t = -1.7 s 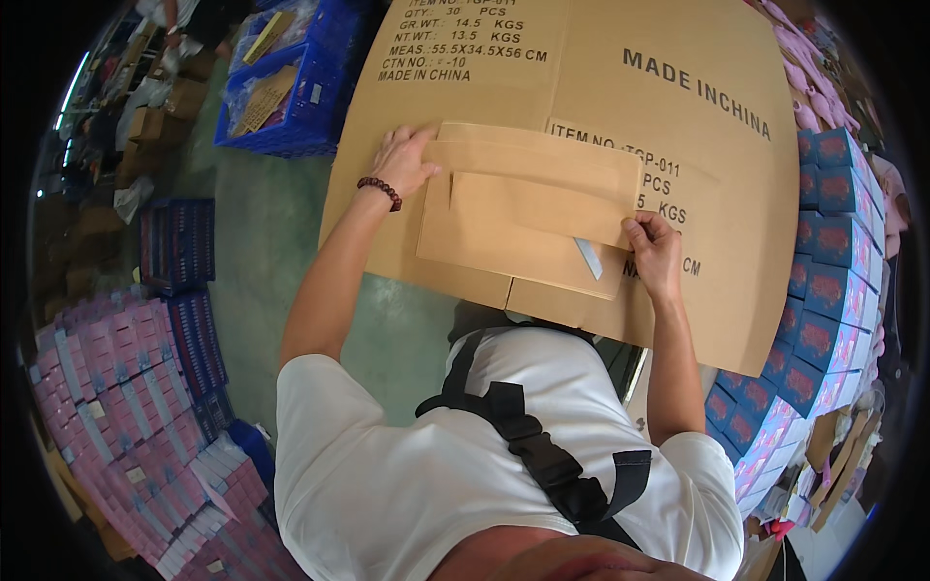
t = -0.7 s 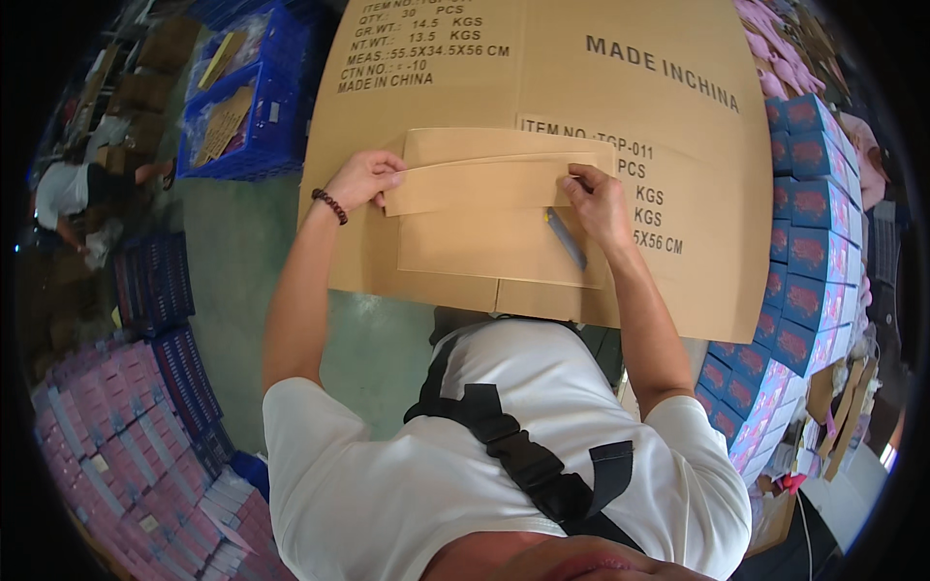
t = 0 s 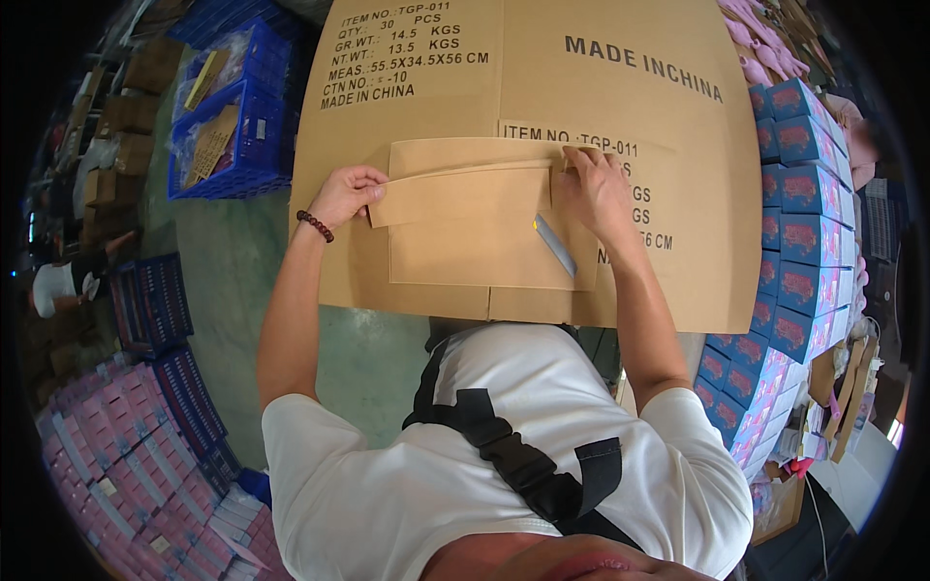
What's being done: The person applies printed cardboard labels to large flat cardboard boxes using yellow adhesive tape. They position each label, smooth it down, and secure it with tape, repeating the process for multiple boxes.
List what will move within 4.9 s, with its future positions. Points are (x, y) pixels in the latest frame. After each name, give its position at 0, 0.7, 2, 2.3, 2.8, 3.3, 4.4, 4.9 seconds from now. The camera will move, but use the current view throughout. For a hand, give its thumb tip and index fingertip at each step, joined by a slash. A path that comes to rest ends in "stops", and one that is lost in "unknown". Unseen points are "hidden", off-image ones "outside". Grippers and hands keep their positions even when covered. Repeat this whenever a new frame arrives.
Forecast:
long brown adhesive strip: (474, 183) (532, 82) (409, 114) (393, 99) (378, 119) (372, 161) (494, 201) (541, 165)
left hand: (382, 189)/(385, 186) (488, 190)/(495, 179) (526, 187)/(522, 180) (508, 191)/(508, 184) (493, 191)/(494, 183) (487, 185)/(486, 172) (531, 156)/(530, 166) (497, 110)/(511, 118)
right hand: (570, 174)/(573, 149) (610, 149)/(605, 150) (547, 187)/(541, 187) (531, 191)/(527, 192) (521, 188)/(518, 189) (510, 175)/(513, 172) (554, 168)/(563, 166) (576, 177)/(591, 183)

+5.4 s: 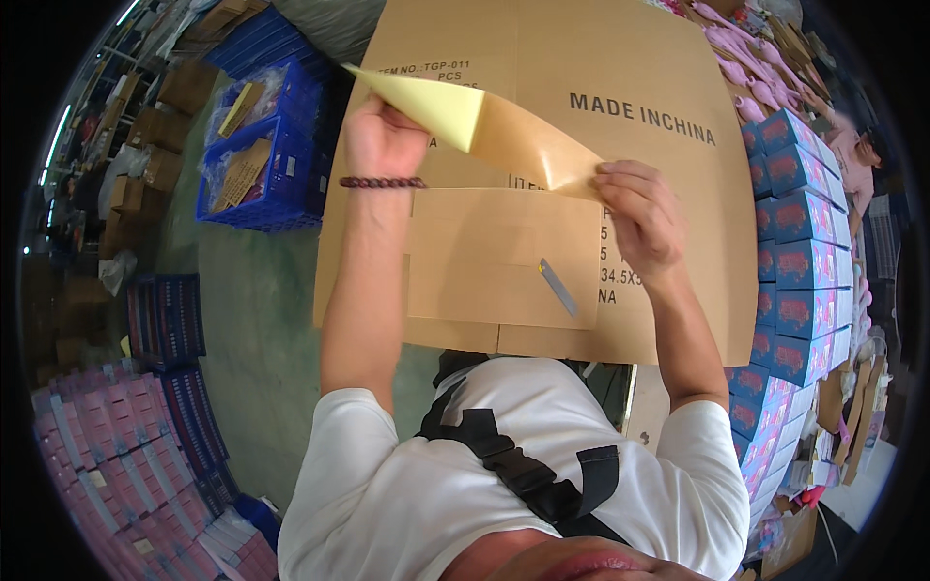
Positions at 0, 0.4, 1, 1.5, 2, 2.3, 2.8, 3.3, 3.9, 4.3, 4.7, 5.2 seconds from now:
long brown adhesive strip: (530, 145) (569, 90) (586, 103) (637, 151) (635, 155) (637, 112) stops
long yellow backing paper: (432, 106) (323, 184) (445, 273) (495, 259) (515, 227) (544, 207) (543, 186) (529, 182) (537, 186) (522, 182) (541, 178) (521, 179)
left hand: (379, 84)/(391, 74) (238, 159)/(250, 166) (472, 145)/(475, 140) (507, 137)/(506, 146) (549, 139)/(538, 149) (562, 102)/(552, 110) (564, 102)/(555, 109) (567, 108)/(553, 113) (561, 112)/(549, 117) stops
right hand: (604, 192)/(609, 188) (772, 143)/(779, 129) (747, 96)/(749, 88) (758, 173)/(757, 168) (709, 170)/(706, 174) (705, 125)/(704, 129) (696, 119)/(697, 123) stops

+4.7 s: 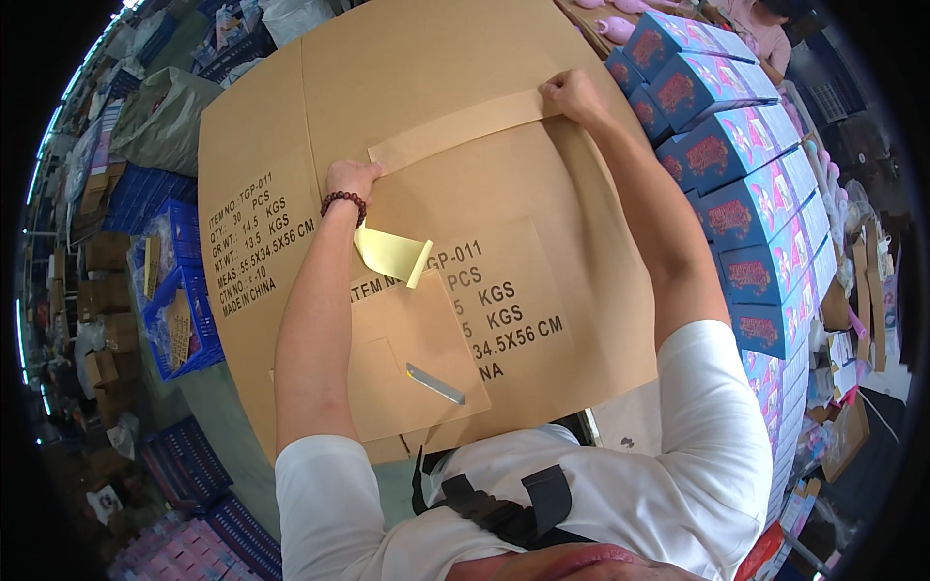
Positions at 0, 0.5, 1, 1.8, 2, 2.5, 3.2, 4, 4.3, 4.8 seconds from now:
shorter brown adhesive strip: (356, 369) (356, 369) (356, 369) (356, 369) (356, 369) (356, 369) (356, 369) (339, 365) (336, 370) (300, 401)
metal utility blade: (436, 383) (436, 383) (436, 383) (436, 383) (436, 383) (436, 383) (436, 383) (434, 373) (442, 375) (398, 408)
long yellow backing paper: (391, 254) (373, 265) (318, 281) (245, 327) (244, 323) (243, 346) (277, 445) (284, 386) (278, 388) (254, 421)
left hand: (379, 165)/(372, 180) (377, 166)/(371, 181) (329, 240)/(301, 219) (310, 306)/(288, 265) (309, 304)/(284, 264) (292, 308)/(269, 284) (260, 422)/(254, 413) (352, 345)/(349, 333) (347, 352)/(340, 340) (300, 392)/(305, 377)
right hand: (543, 88)/(547, 87) (543, 91)/(547, 90) (548, 90)/(558, 70) (341, 198)/(352, 156) (465, 127)/(478, 98) (434, 143)/(438, 108) (391, 364)/(393, 330) (458, 376)/(467, 366) (456, 367)/(460, 357) (416, 395)/(410, 380)

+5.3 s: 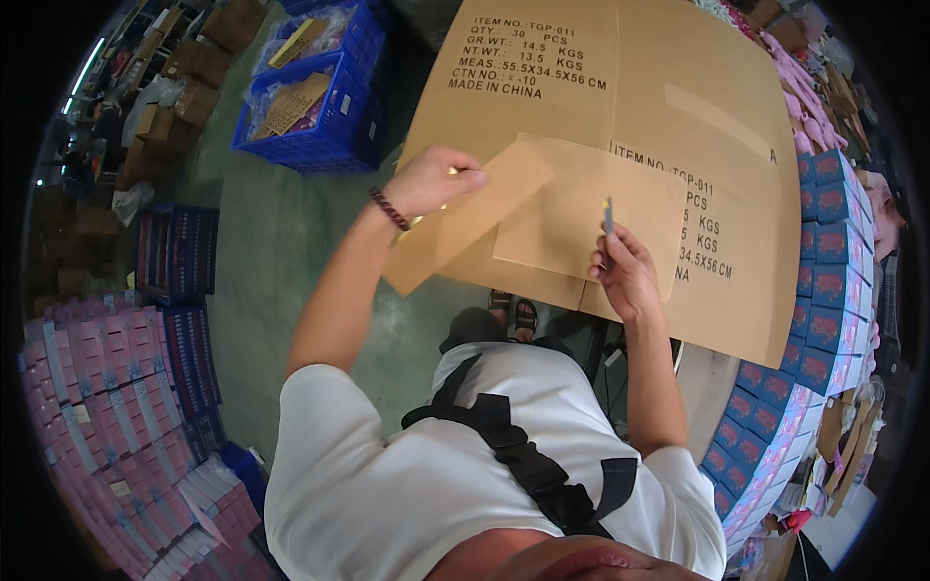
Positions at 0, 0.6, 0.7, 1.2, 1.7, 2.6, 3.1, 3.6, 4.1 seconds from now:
shorter brown adhesive strip: (469, 215) (298, 228) (279, 231) (271, 195) (286, 171) (294, 159) stops
metal utility blade: (607, 229) (359, 173) (329, 169) (308, 116) (296, 114) (289, 131) stops
long yellow backing paper: (416, 221) (284, 246) (261, 242) (253, 210) (269, 188) (284, 172) (292, 164) (296, 181) (297, 181)
left hand: (484, 180)/(478, 181) (291, 198)/(298, 203) (273, 200)/(281, 204) (267, 168)/(273, 171) (281, 148)/(287, 154) (297, 142)/(302, 149) stops
right hand: (609, 236)/(601, 226) (379, 170)/(377, 169) (350, 165)/(350, 160) (321, 113)/(328, 121) (304, 119)/(312, 123) (300, 133)/(304, 131) stops

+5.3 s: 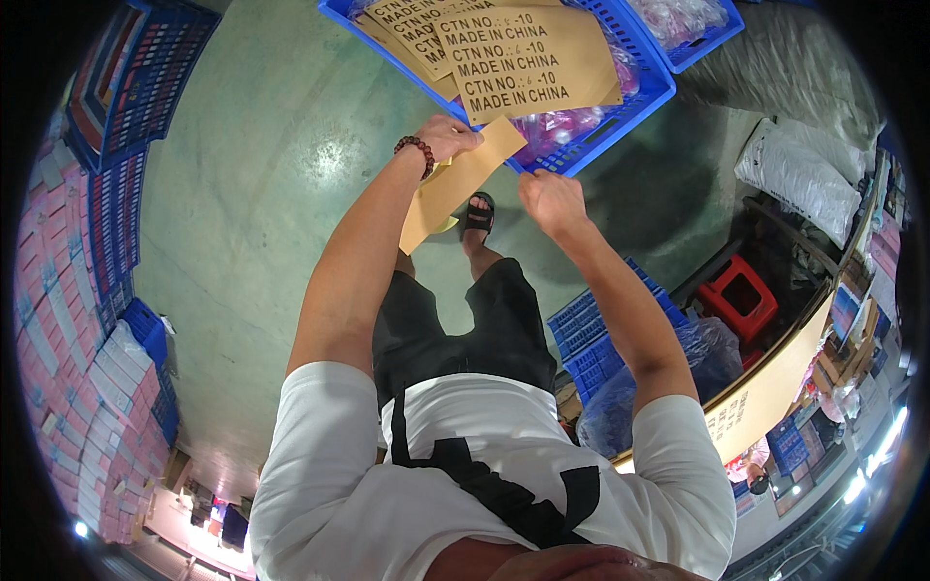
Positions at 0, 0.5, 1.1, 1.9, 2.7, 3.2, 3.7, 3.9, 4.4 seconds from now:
shorter brown adhesive strip: (459, 182) (450, 206) (462, 407) (491, 545) (544, 551) (575, 549) stops
metal utility blade: (520, 170) (570, 181) (604, 359) (537, 495) (566, 515) (592, 514) (599, 497) (591, 480) (589, 475)
long yellow backing paper: (443, 222) (436, 235) (422, 399) (521, 542) (573, 545) (590, 545) stops
left hand: (483, 139)/(470, 143) (472, 165)/(460, 166) (501, 402)/(494, 384) (516, 545)/(519, 538) (552, 553)/(554, 549) (582, 548)/(583, 545) (595, 543)/(595, 540) stops
right hand: (525, 185)/(533, 189) (578, 197)/(580, 196) (571, 456)/(578, 451) (519, 550)/(520, 536) (553, 553)/(551, 545) (584, 549)/(580, 544) (595, 516)/(602, 514) (587, 497)/(595, 495) (600, 542)/(604, 537)

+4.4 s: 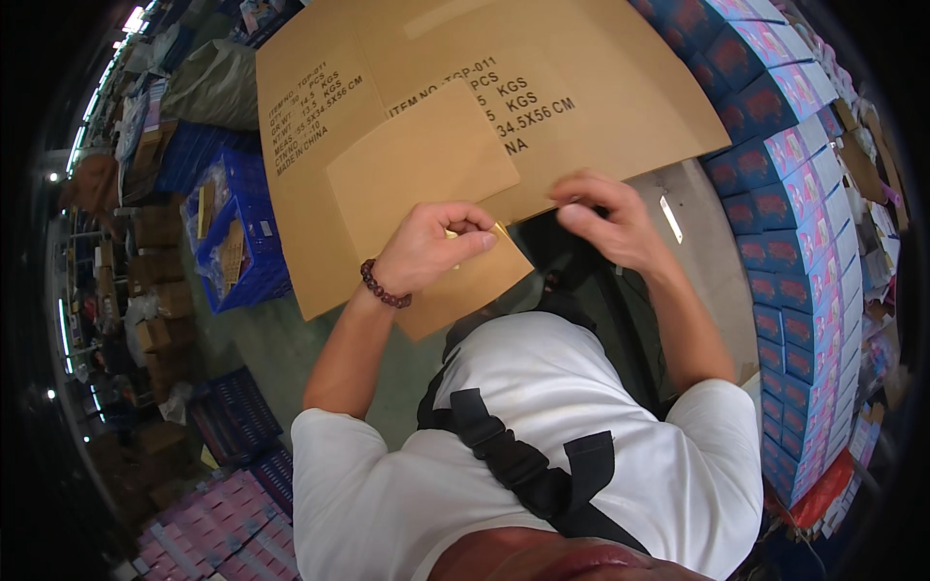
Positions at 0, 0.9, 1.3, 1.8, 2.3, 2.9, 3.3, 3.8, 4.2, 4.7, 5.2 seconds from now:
shorter brown adhesive strip: (465, 285) (334, 325) (327, 327) (375, 243) (410, 207) (387, 221) (405, 196) (440, 160) (451, 186) (444, 216) (448, 221)
long yellow backing paper: (453, 247) (323, 296) (352, 320) (389, 268) (402, 243) (366, 244) (317, 229) (347, 185) (337, 185) (344, 225) (350, 241)
small brown adhesive patch: hidden hidden hidden (403, 181) (446, 154) (423, 149) (447, 87) (459, 89) (517, 20) outside outside
left hand: (490, 240)/(490, 234) (343, 281)/(349, 273) (332, 283)/(337, 272) (367, 196)/(375, 184) (409, 159)/(417, 156) (390, 160)/(402, 164) (417, 143)/(417, 152) (454, 104)/(453, 120) (468, 144)/(457, 150) (461, 188)/(452, 196) (464, 191)/(455, 199)
right hand: (565, 216)/(559, 202) (351, 268)/(350, 259) (349, 278)/(345, 269) (440, 111)/(426, 93) (444, 130)/(425, 134) (428, 113)/(430, 110) (439, 65)/(441, 65) (461, 77)/(459, 81) (519, 10)/(523, 19) outside outside

